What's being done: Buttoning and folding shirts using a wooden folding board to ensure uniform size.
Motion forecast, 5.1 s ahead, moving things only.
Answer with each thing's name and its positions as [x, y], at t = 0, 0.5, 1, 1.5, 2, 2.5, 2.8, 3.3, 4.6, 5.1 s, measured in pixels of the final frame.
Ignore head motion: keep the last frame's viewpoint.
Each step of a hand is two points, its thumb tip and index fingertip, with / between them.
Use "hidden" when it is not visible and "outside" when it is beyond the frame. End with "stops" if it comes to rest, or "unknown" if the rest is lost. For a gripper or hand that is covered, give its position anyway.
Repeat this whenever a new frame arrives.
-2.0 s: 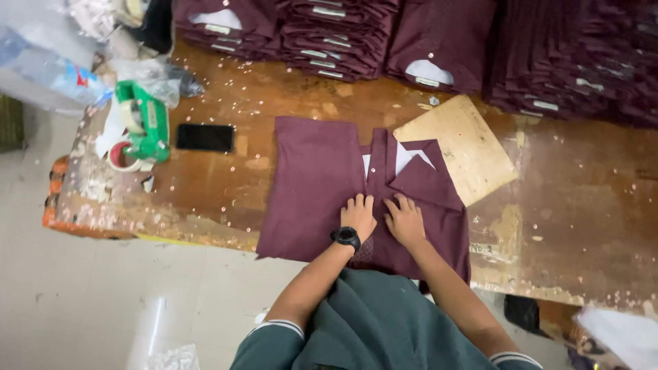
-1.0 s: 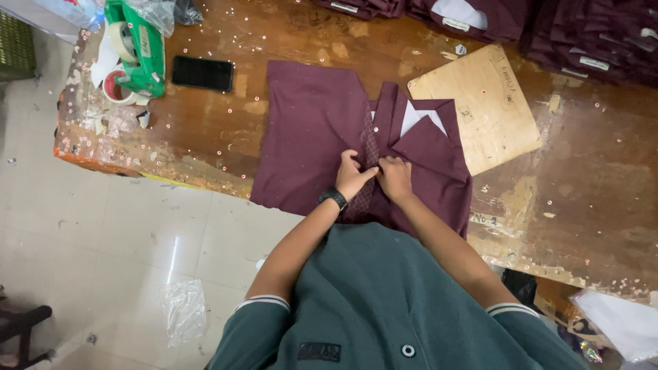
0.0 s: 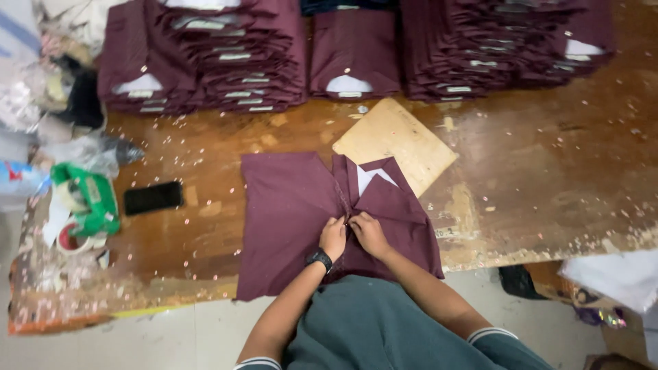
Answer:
maroon button-up shirt: [337, 216] [350, 225] [352, 226] [353, 226] [354, 228] [353, 226] [345, 222] [348, 207] [350, 213] [351, 212]
left hand: [343, 226]/[345, 217] [378, 234]/[371, 232] [370, 231]/[372, 230] [362, 235]/[363, 231] [371, 236]/[368, 233] [366, 231]/[365, 229] [365, 206]/[365, 204] [363, 171]/[362, 167] [364, 198]/[364, 195] [362, 203]/[360, 203]
right hand: [352, 224]/[350, 223] [384, 236]/[383, 234] [380, 238]/[379, 235] [374, 237]/[375, 234] [378, 235]/[375, 233] [375, 233]/[373, 232] [371, 207]/[371, 207] [372, 172]/[370, 171] [368, 201]/[369, 199] [365, 205]/[362, 190]

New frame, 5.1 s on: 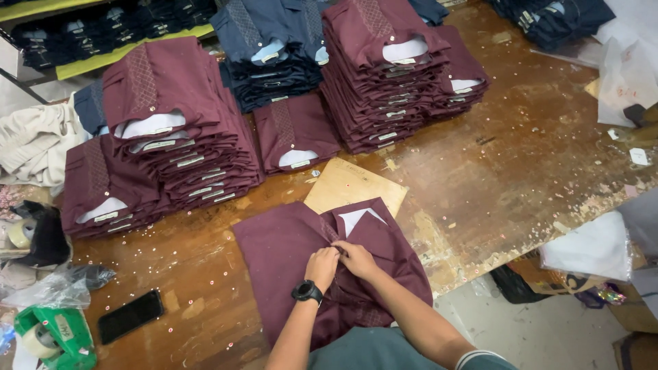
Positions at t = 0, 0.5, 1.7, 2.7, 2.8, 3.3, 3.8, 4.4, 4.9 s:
left hand: [337, 256]/[336, 256] [333, 250]/[330, 251] [325, 248]/[322, 248] [322, 234]/[318, 230] [321, 237]/[317, 230] [330, 239]/[326, 237] stops
right hand: [339, 256]/[333, 244] [336, 250]/[333, 247] [342, 265]/[337, 248] [341, 242]/[338, 232] [339, 243]/[340, 232] [333, 245]/[333, 242] stops

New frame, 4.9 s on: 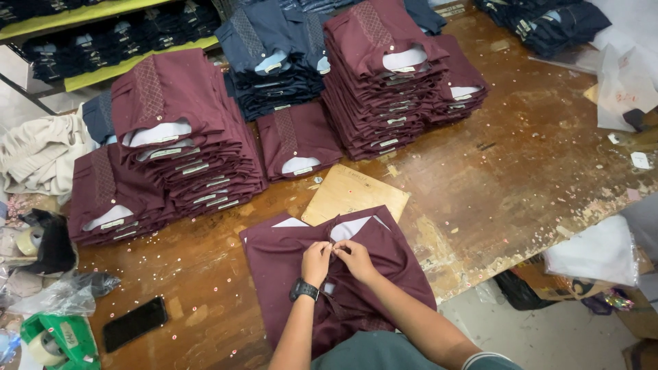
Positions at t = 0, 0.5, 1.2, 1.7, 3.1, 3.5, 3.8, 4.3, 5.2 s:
maroon button-up shirt: [336, 275] [336, 275] [336, 276] [335, 276] [333, 277] [332, 272] [334, 269] [337, 259] [342, 258]
left hand: [330, 245]/[331, 245] [331, 247]/[331, 247] [336, 253]/[335, 250] [331, 250]/[333, 248] [331, 253]/[334, 250] [337, 258]/[330, 242] [340, 263]/[338, 246] [351, 264]/[344, 242] [291, 271]/[282, 263]
right hand: [334, 251]/[332, 248] [335, 252]/[335, 249] [338, 254]/[340, 237] [336, 251]/[331, 246] [330, 259]/[322, 252] [350, 215]/[341, 210] [349, 203]/[343, 199] [345, 184]/[341, 181] [384, 251]/[391, 233]

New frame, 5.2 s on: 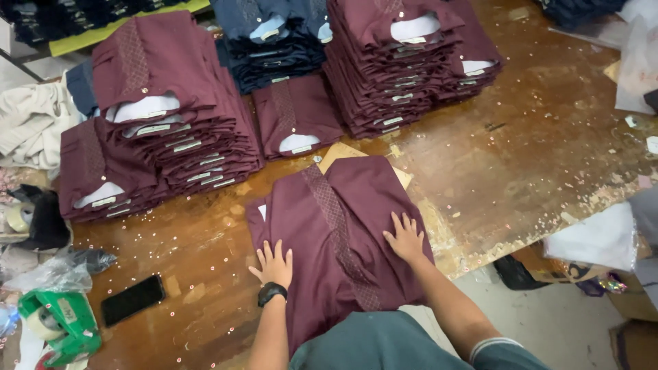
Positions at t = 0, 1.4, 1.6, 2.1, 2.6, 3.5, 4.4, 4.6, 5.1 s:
maroon button-up shirt: [341, 238] [352, 261] [354, 290] [334, 285] [325, 228] outside outside outside [504, 270]
left hand: [289, 251]/[280, 242] [301, 368]/[295, 358] outside [234, 289]/[191, 290] [282, 320]/[279, 296] outside outside outside [393, 361]/[393, 360]
right hand: [385, 232]/[393, 214] [423, 299]/[424, 290] [443, 328]/[445, 318] [408, 199]/[435, 183] [402, 265]/[389, 250] [407, 368]/[412, 358] outside [539, 334]/[531, 325] [572, 167]/[546, 162]

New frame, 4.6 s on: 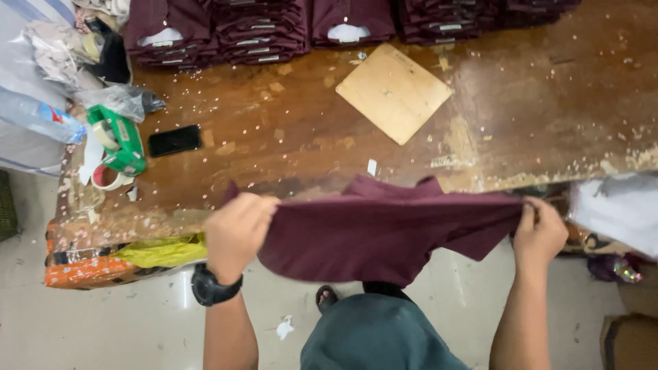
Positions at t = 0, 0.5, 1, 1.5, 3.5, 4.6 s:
maroon button-up shirt: [375, 228] [522, 160] [357, 114] [327, 135] [323, 131] [317, 130]
wooden folding board: [394, 94] [394, 94] [394, 94] [394, 94] [512, 70] [245, 163]
left hand: [266, 204]/[275, 201] [389, 195]/[388, 200] [268, 220]/[269, 222] [248, 126]/[240, 115] [251, 178]/[242, 171] [191, 186]/[181, 183]
right hand: [533, 206]/[528, 199] [631, 41]/[605, 50] [240, 44]/[229, 11] [375, 118]/[385, 105] [539, 22]/[546, 33] [360, 165]/[365, 153]

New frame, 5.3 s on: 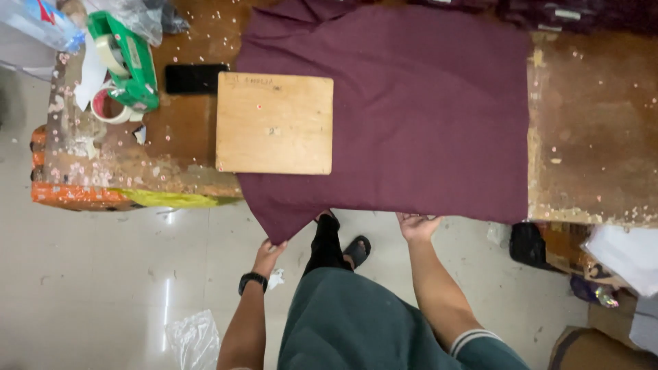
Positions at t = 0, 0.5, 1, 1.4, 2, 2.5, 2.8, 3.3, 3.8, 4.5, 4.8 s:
maroon button-up shirt: [389, 118] [395, 121] [390, 89] [391, 90] [396, 59] [388, 61] [389, 105] [386, 112] [385, 114] [391, 120] [386, 116]
left hand: [287, 244]/[279, 234] [254, 177]/[227, 161] [299, 130]/[294, 113] [328, 133]/[328, 115] [298, 35]/[294, 31] [273, 5]/[271, 6] [268, 103]/[268, 108] [262, 118]/[266, 127] [253, 129]/[252, 132] [416, 134]/[414, 118] [471, 161]/[466, 147]
right hand: [446, 205]/[422, 197] [526, 196]/[539, 199] [433, 157]/[449, 141] [480, 149]/[500, 149] [501, 26]/[507, 18] [503, 22]/[506, 11] [518, 118]/[518, 111] [363, 101]/[359, 88] [344, 127]/[344, 119] [500, 116]/[514, 98] [531, 94]/[540, 81]

